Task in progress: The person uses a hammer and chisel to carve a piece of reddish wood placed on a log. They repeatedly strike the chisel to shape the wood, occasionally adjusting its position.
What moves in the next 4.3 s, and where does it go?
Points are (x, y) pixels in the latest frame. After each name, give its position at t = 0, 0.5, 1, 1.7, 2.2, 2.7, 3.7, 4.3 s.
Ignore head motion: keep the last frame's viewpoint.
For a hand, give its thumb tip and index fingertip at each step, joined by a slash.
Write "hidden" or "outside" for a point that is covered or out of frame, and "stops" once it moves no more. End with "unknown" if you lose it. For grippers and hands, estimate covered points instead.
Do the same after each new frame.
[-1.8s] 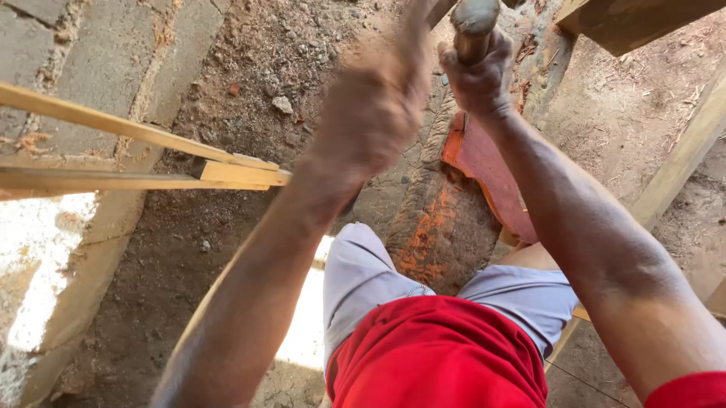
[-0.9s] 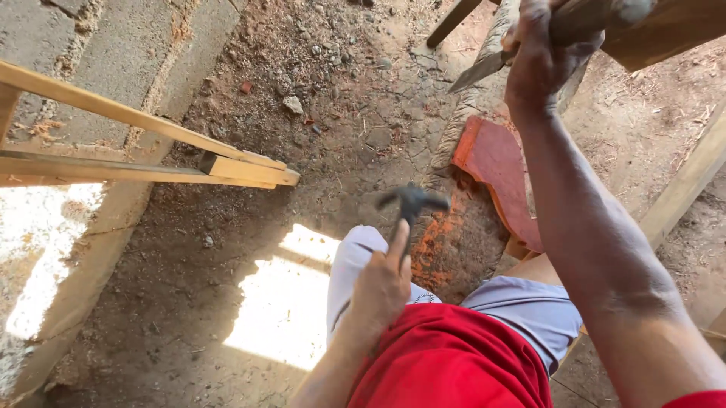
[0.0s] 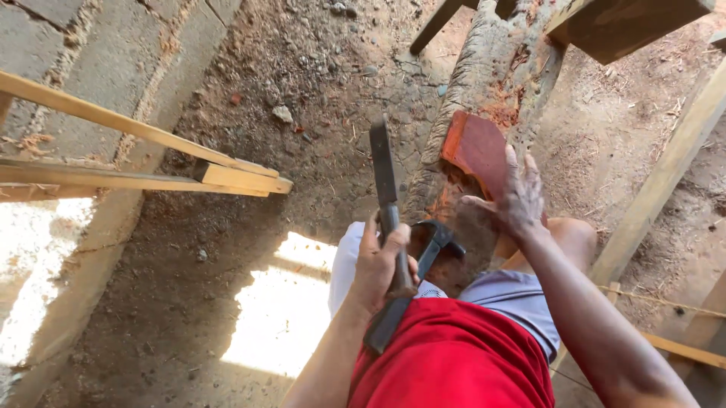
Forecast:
black claw hammer: (422, 270) (422, 270) (422, 270) (422, 270) (422, 270) (422, 270) (449, 245) (501, 158)
wide steel chisel: (388, 206) (386, 219) (399, 228) (391, 224) (399, 218) (420, 155) (451, 131) (451, 131)
curved reddish wood piece: (488, 164) (518, 169) (517, 165) (513, 156) (515, 158) (540, 169) (535, 177) (535, 181)
left hand: (400, 226)/(397, 220) (413, 259)/(388, 219) (428, 270)/(397, 227) (427, 261)/(395, 222) (436, 255)/(405, 215) (445, 186)/(427, 148) (451, 260)/(441, 239) (485, 202)/(497, 165)
right hand: (463, 200)/(504, 146) (501, 163)/(504, 144) (505, 173)/(508, 149) (464, 160)/(509, 132) (465, 167)/(508, 133) (498, 191)/(533, 172) (485, 192)/(530, 193) (482, 193)/(528, 197)

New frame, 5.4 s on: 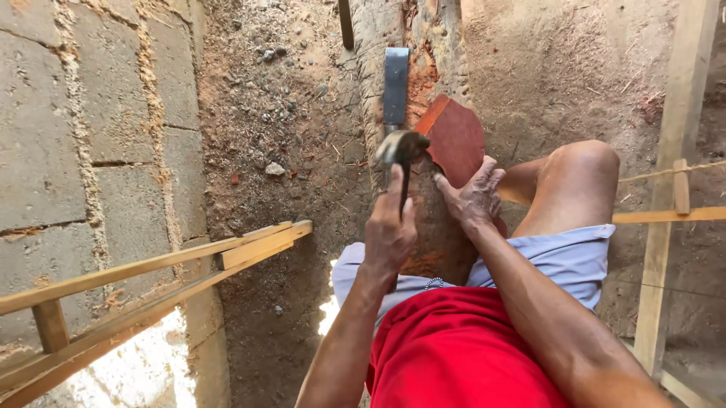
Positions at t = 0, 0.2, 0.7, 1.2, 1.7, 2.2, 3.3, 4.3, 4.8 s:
black claw hammer: (403, 179) (386, 263) (392, 280) (391, 275) (394, 271) (399, 264) (347, 302) stops
wide steel chisel: (394, 118) (394, 118) (394, 118) (394, 118) (394, 118) (394, 118) (395, 221) (420, 225) (420, 222)
curved reddish wood piece: (461, 156) (464, 155) (473, 166) (460, 170) (457, 169) (455, 162) (477, 140) (473, 135) (470, 130)
left hand: (409, 201)/(395, 163) (401, 267)/(380, 222) (408, 287)/(387, 258) (405, 279)/(385, 254) (405, 277)/(386, 251) (406, 264)/(387, 247) (399, 277)/(371, 238) (418, 281)/(397, 242) (420, 276)/(400, 238)
right hand: (439, 176)/(486, 157) (453, 173)/(489, 153) (465, 169)/(466, 168) (453, 169)/(453, 167) (450, 166)/(449, 170) (449, 172)/(454, 161) (471, 172)/(491, 114) (464, 165)/(491, 106) (467, 164)/(491, 105)

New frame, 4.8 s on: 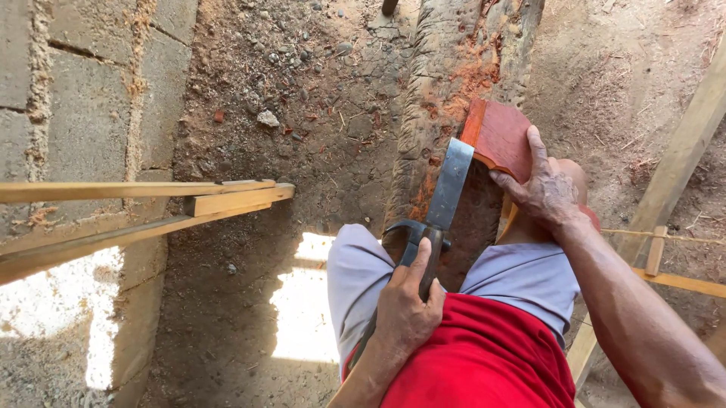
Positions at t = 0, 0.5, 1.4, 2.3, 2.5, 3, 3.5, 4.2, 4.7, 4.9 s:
wide steel chisel: (437, 227) (449, 193) (443, 211) (446, 213) (445, 207) (449, 186) (425, 223) (444, 223) (448, 210) (445, 223)
left hand: (435, 284)/(423, 240) (448, 251)/(436, 207) (441, 266)/(430, 224) (447, 266)/(434, 221) (446, 264)/(433, 219) (451, 235)/(439, 193) (427, 281)/(412, 237) (442, 280)/(430, 235) (447, 269)/(436, 225) (444, 277)/(433, 232)

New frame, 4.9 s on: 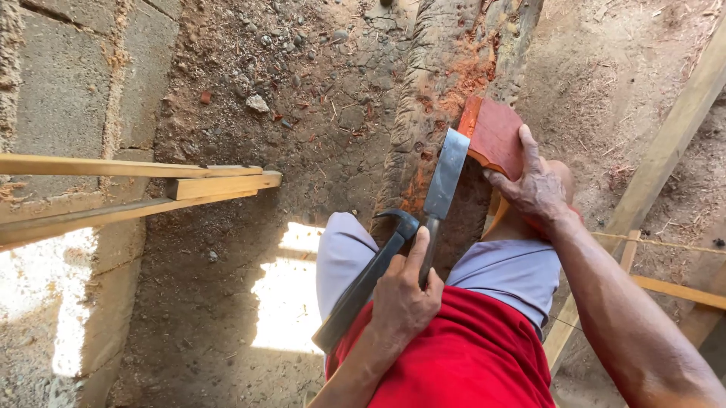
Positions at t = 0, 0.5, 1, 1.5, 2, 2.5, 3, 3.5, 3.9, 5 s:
wide steel chisel: (436, 215) (440, 191) (440, 187) (448, 165) (445, 176) (452, 144) (439, 178) (440, 207) (444, 196) (445, 194)
left hand: (432, 270)/(423, 224) (438, 241)/(428, 198) (440, 241)/(428, 196) (446, 218)/(434, 174) (443, 228)/(432, 183) (448, 194)/(435, 152) (437, 237)/(423, 189) (437, 261)/(427, 213) (443, 248)/(433, 201) (446, 248)/(435, 202)

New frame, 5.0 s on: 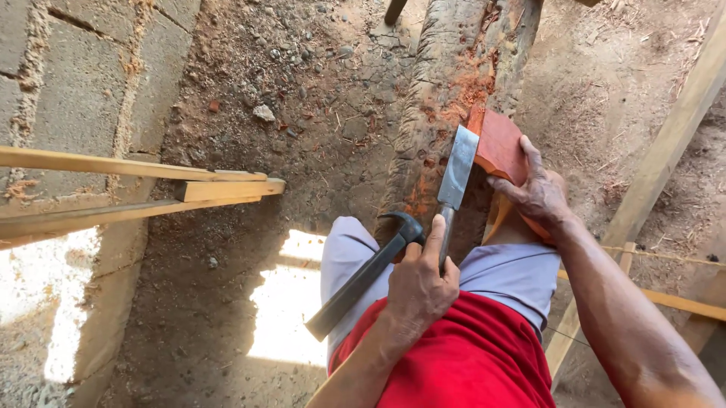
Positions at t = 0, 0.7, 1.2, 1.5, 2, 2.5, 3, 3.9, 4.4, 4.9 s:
black claw hammer: (368, 275) (368, 275) (368, 275) (368, 275) (368, 275) (368, 275) (353, 274) (350, 270) (347, 268) (99, 194)
wide steel chisel: (449, 205) (406, 189) (404, 194) (386, 196) (379, 194) (430, 154) (383, 55) (398, 57) (403, 60) (413, 61)
curved reddish wood piece: (507, 155) (526, 173) (524, 172) (486, 163) (461, 173) (379, 189) stops
left hand: (449, 257)/(439, 213) (412, 241)/(392, 201) (408, 248)/(388, 209) (398, 253)/(374, 216) (391, 247)/(370, 210) (391, 249)/(374, 206) (384, 262)/(391, 231) (385, 267)/(392, 233) (385, 268)/(392, 231) (333, 163)/(283, 107)
right hand: (493, 187)/(528, 142) (506, 172)/(521, 140) (500, 169)/(517, 142) (460, 183)/(511, 131) (451, 195)/(488, 144) (415, 173)/(405, 157) (347, 55)/(367, 58) (355, 40)/(381, 44) (361, 58)/(381, 58) (388, 66)/(386, 48)

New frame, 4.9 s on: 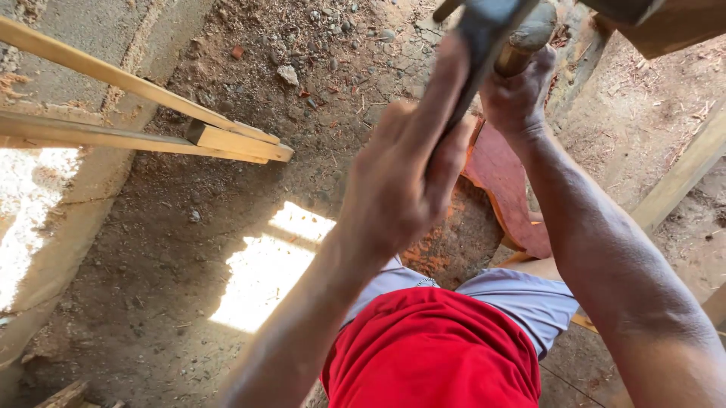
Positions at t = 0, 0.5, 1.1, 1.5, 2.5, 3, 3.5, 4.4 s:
black claw hammer: (465, 91) (471, 82) (364, 177) (367, 185) (377, 179) (463, 110) (398, 132) (374, 177)
wide steel chisel: (513, 62) (521, 56) (509, 67) (509, 62) (502, 71) (507, 85) (546, 56) (501, 76)
left hand: (461, 143)/(448, 65) (467, 117)/(464, 42) (378, 198)/(345, 142) (380, 205)/(347, 154) (387, 202)/(358, 148) (466, 128)/(479, 56) (411, 149)/(389, 78) (384, 201)/(360, 143)
right hand: (484, 60)/(489, 40) (487, 42)/(501, 35) (471, 50)/(488, 61) (464, 45)/(486, 66) (461, 53)/(481, 75) (476, 70)/(493, 55) (499, 40)/(522, 45) (483, 76)/(488, 67)

